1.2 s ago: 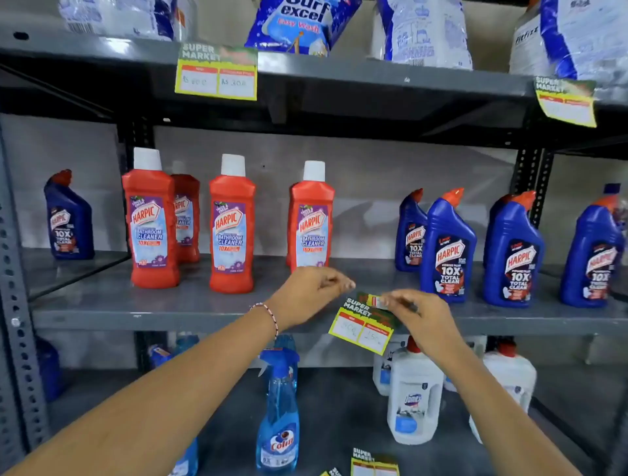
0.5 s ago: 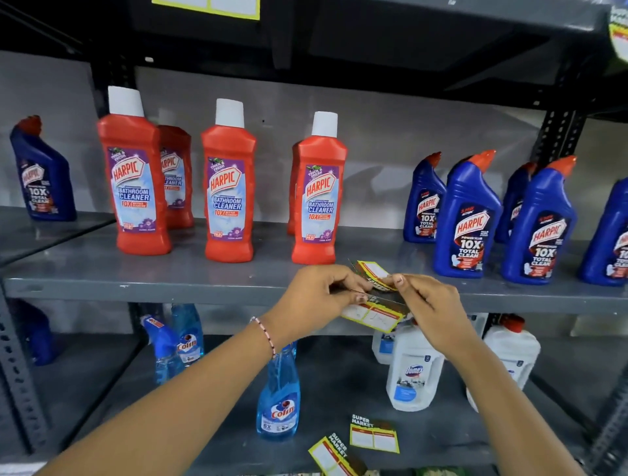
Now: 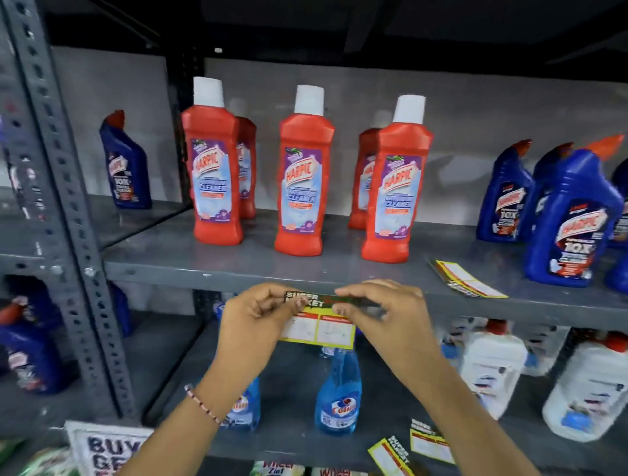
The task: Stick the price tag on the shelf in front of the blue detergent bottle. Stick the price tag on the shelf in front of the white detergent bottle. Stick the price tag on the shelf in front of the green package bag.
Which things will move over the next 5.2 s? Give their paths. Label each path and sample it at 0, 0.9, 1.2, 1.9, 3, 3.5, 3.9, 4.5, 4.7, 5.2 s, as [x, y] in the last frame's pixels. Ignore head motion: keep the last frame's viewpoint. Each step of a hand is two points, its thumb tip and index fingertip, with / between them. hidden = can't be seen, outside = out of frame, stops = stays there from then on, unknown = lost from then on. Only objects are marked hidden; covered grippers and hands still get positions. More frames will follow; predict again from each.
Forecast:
yellow and green price tag (300/150): [318, 320] [262, 302] [257, 304] stops
yellow and green price tag (198/99): [469, 280] [469, 280] [469, 280] [476, 258] [618, 334] [607, 328] [601, 322] stops
yellow and green price tag: [432, 443] [432, 443] [432, 443] [432, 443] [432, 443] [432, 443] [432, 443] [423, 446] [445, 461] outside
left hand: [303, 303]/[306, 301] [230, 274]/[220, 272] [317, 277]/[317, 269] [458, 264]/[460, 267] [624, 317]/[616, 308] [610, 308]/[599, 301] [476, 391]/[473, 384] [409, 439]/[411, 428] [429, 453]/[437, 444] outside
right hand: [337, 307]/[336, 292] [306, 283]/[299, 276] [441, 288]/[435, 257] [481, 301]/[466, 291] outside outside [541, 396]/[543, 390] [431, 447]/[430, 424] [456, 455]/[452, 445] outside

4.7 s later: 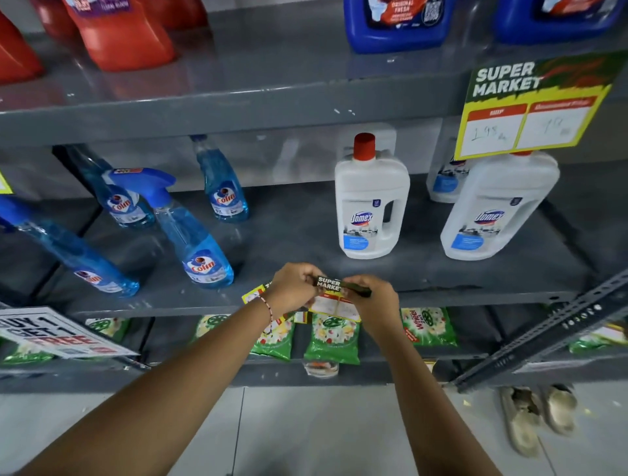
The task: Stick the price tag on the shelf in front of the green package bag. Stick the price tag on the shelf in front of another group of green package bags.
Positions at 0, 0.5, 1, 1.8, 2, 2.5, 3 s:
yellow and green price tag: [336, 297] [408, 321] [420, 314] stops
yellow and green price tag: [258, 296] [258, 296] [258, 296] [270, 311] [251, 325] [159, 328] [156, 323]
left hand: [317, 293]/[324, 285] [397, 307]/[390, 321] [403, 299]/[388, 315] [262, 297]/[260, 292] [229, 317]/[226, 317] [140, 320]/[135, 334] [129, 311]/[112, 330]
right hand: [344, 292]/[343, 284] [422, 313]/[423, 306] [441, 300]/[457, 307] [279, 320]/[274, 315] [272, 335]/[264, 327] [164, 318]/[168, 316] [175, 310]/[188, 315]

